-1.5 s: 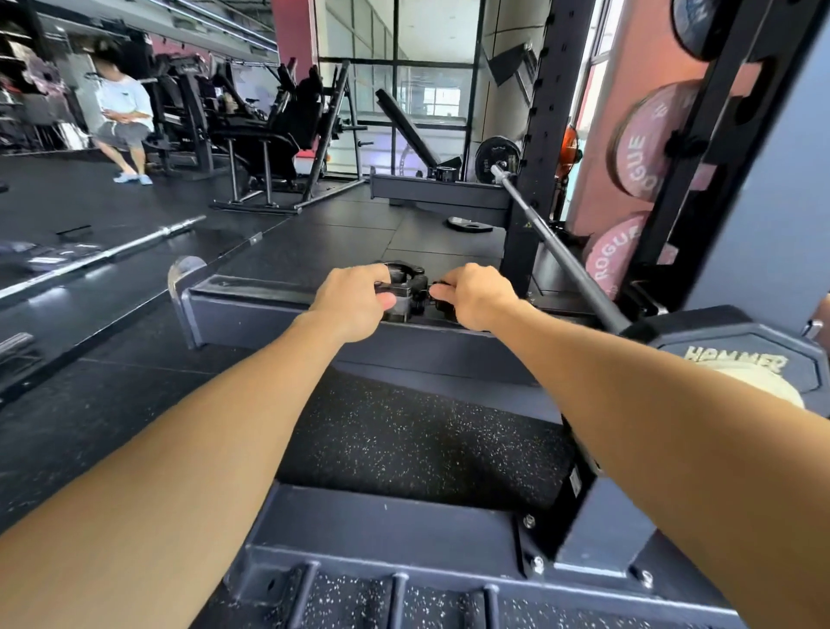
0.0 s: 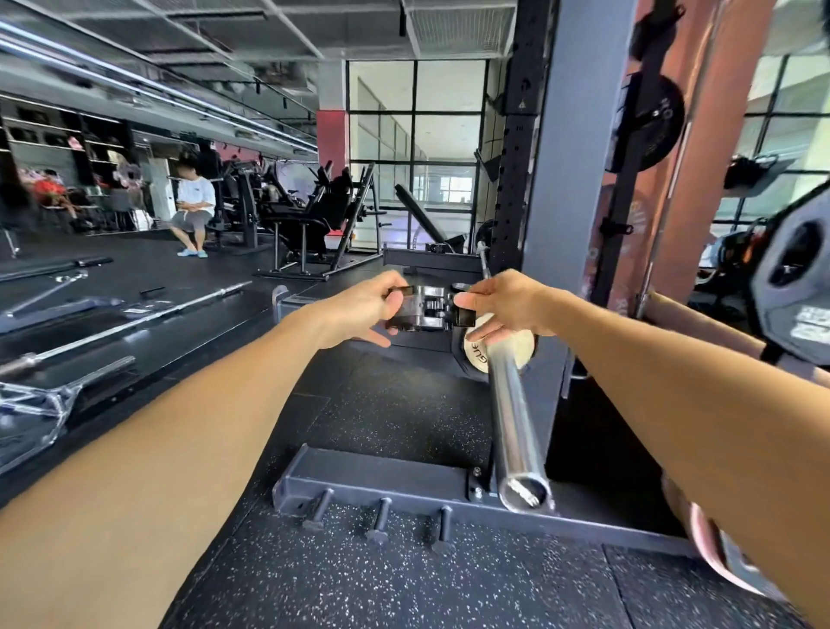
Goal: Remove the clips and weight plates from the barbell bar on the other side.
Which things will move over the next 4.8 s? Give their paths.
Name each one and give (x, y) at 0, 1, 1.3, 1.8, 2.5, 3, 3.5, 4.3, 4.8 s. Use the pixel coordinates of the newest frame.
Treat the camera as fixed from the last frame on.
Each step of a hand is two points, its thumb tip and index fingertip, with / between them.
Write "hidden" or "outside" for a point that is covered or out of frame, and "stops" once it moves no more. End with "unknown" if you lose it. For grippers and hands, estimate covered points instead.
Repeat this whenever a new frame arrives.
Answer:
black barbell collar clip: (427, 307) (534, 494) (531, 496) (526, 423) (507, 348) (505, 339) stops
left hand: (406, 293)/(415, 297) (533, 442)/(535, 491) (520, 446)/(468, 435) (496, 389)/(481, 409) (483, 328)/(476, 345) (480, 326)/(477, 337) (485, 326)/(479, 340) (504, 299)/(503, 335) (504, 320)/(503, 340)
right hand: (456, 301)/(465, 301) (600, 461)/(588, 511) (580, 464)/(582, 518) (550, 415)/(553, 431) (528, 343)/(528, 362) (526, 338)/(524, 350) (522, 311)/(517, 323) (528, 350)/(524, 359) (528, 366)/(520, 365)

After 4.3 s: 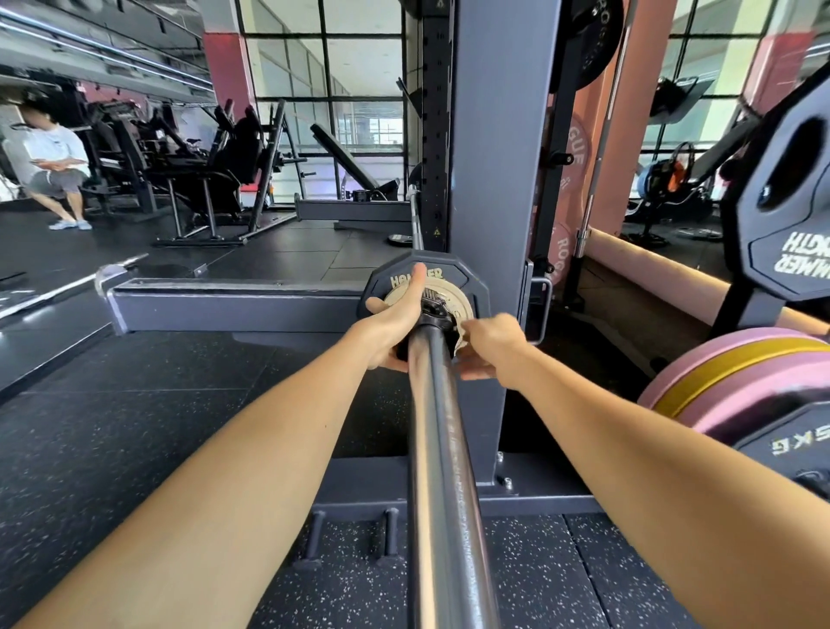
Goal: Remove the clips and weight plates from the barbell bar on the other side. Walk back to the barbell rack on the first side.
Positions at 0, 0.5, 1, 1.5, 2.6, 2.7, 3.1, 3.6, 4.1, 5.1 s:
left hand: (423, 260)/(428, 313) (428, 291)/(429, 320) (404, 295)/(397, 316) (389, 351)/(394, 357) unknown
right hand: (465, 329)/(461, 342) (467, 352)/(455, 353) (469, 324)/(450, 320) (460, 347)/(452, 346) unknown

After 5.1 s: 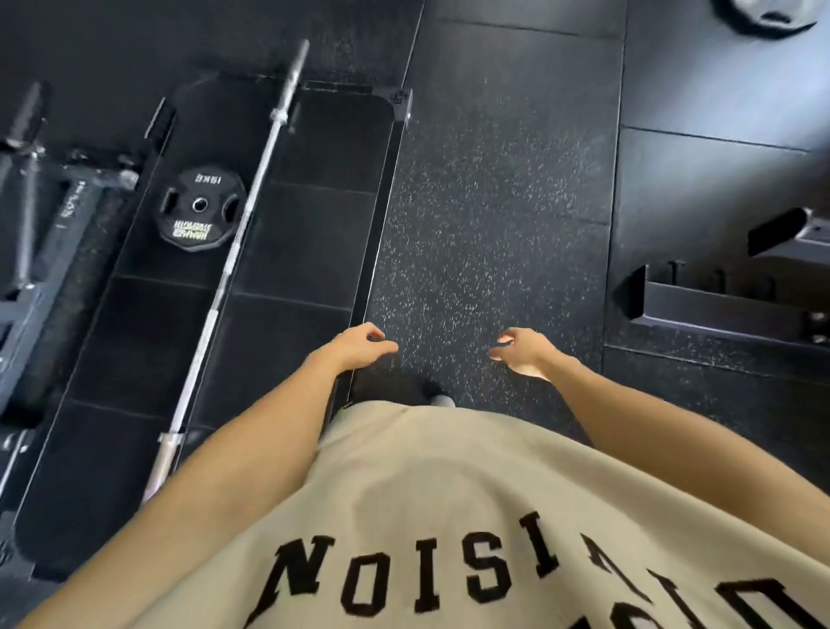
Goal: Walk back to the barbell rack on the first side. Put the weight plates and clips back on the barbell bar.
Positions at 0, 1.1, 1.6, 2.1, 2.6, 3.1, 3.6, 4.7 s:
left hand: (402, 338)/(388, 335) outside outside outside outside outside outside outside
right hand: (489, 342)/(498, 332) outside outside outside outside outside outside outside

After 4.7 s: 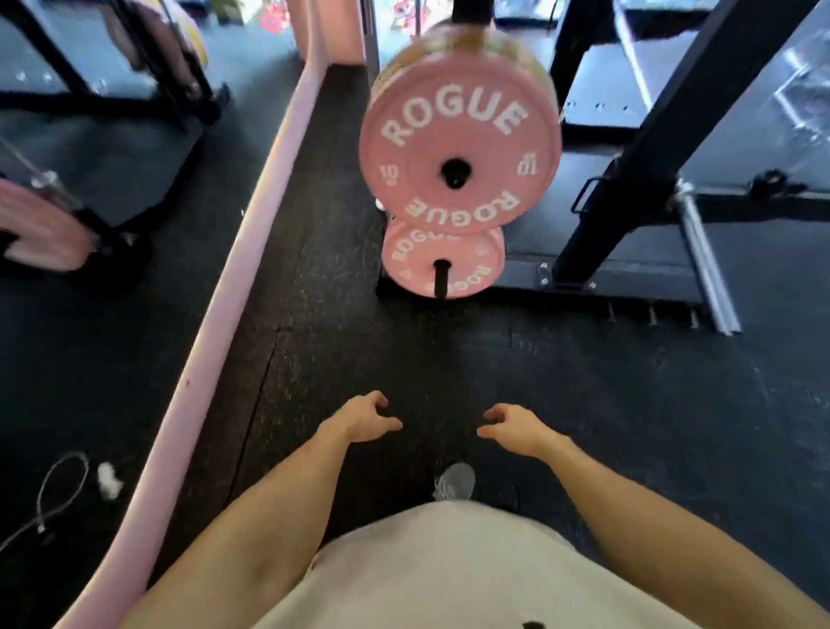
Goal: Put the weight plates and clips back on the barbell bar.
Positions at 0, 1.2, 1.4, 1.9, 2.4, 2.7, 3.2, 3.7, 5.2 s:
left hand: (400, 424)/(386, 406) outside outside outside outside outside outside outside outside
right hand: (478, 431)/(487, 415) outside outside outside outside outside outside outside outside

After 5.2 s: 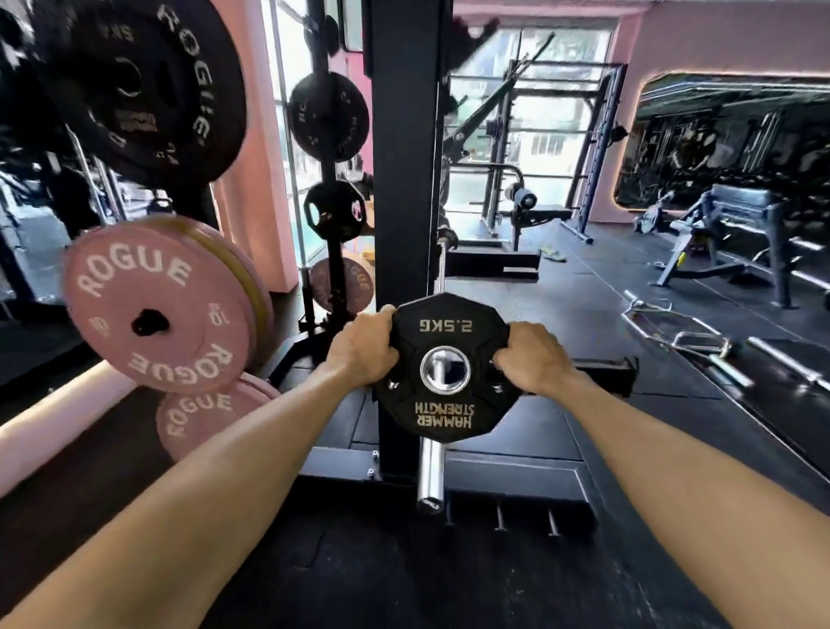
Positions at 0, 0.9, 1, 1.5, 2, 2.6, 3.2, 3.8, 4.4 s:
black 2.5 kg Hammer Strength plate: (445, 368) (427, 508) (427, 520) (431, 507) (432, 477) (436, 403) (437, 373) stops
left hand: (386, 351)/(390, 327) (383, 490)/(385, 475) (383, 499)/(386, 484) (382, 492)/(387, 473) (388, 466)/(387, 451) (400, 398)/(401, 385) (406, 372)/(405, 354) (410, 365)/(405, 348) (411, 366)/(404, 349)
right hand: (506, 357)/(507, 357) (474, 506)/(474, 513) (474, 514)/(476, 522) (478, 503)/(474, 500) (475, 471)/(475, 466) (465, 399)/(475, 399) (462, 370)/(471, 370) (463, 364)/(475, 360) (462, 357)/(463, 354)

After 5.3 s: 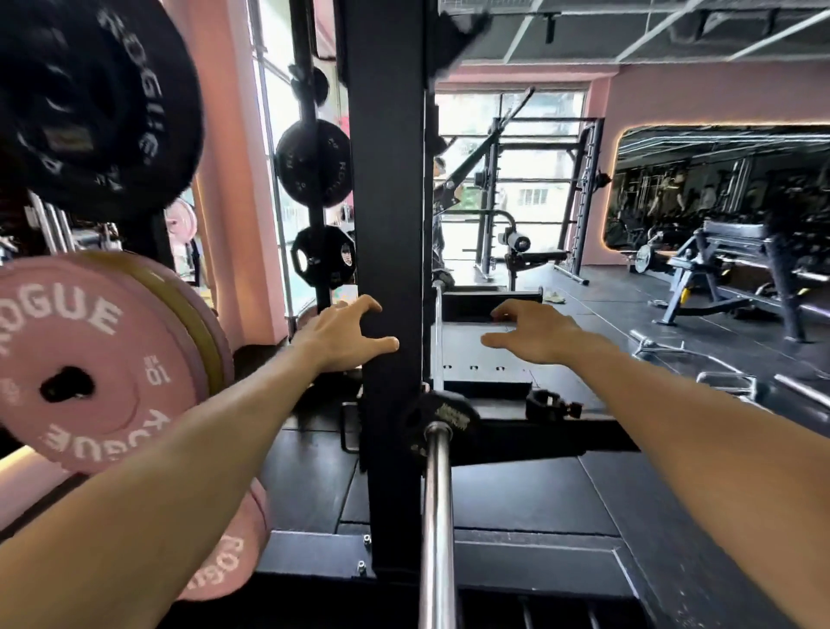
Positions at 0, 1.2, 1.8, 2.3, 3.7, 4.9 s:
left hand: (398, 332)/(379, 300) outside outside outside outside outside
right hand: (480, 328)/(491, 306) outside outside outside outside outside

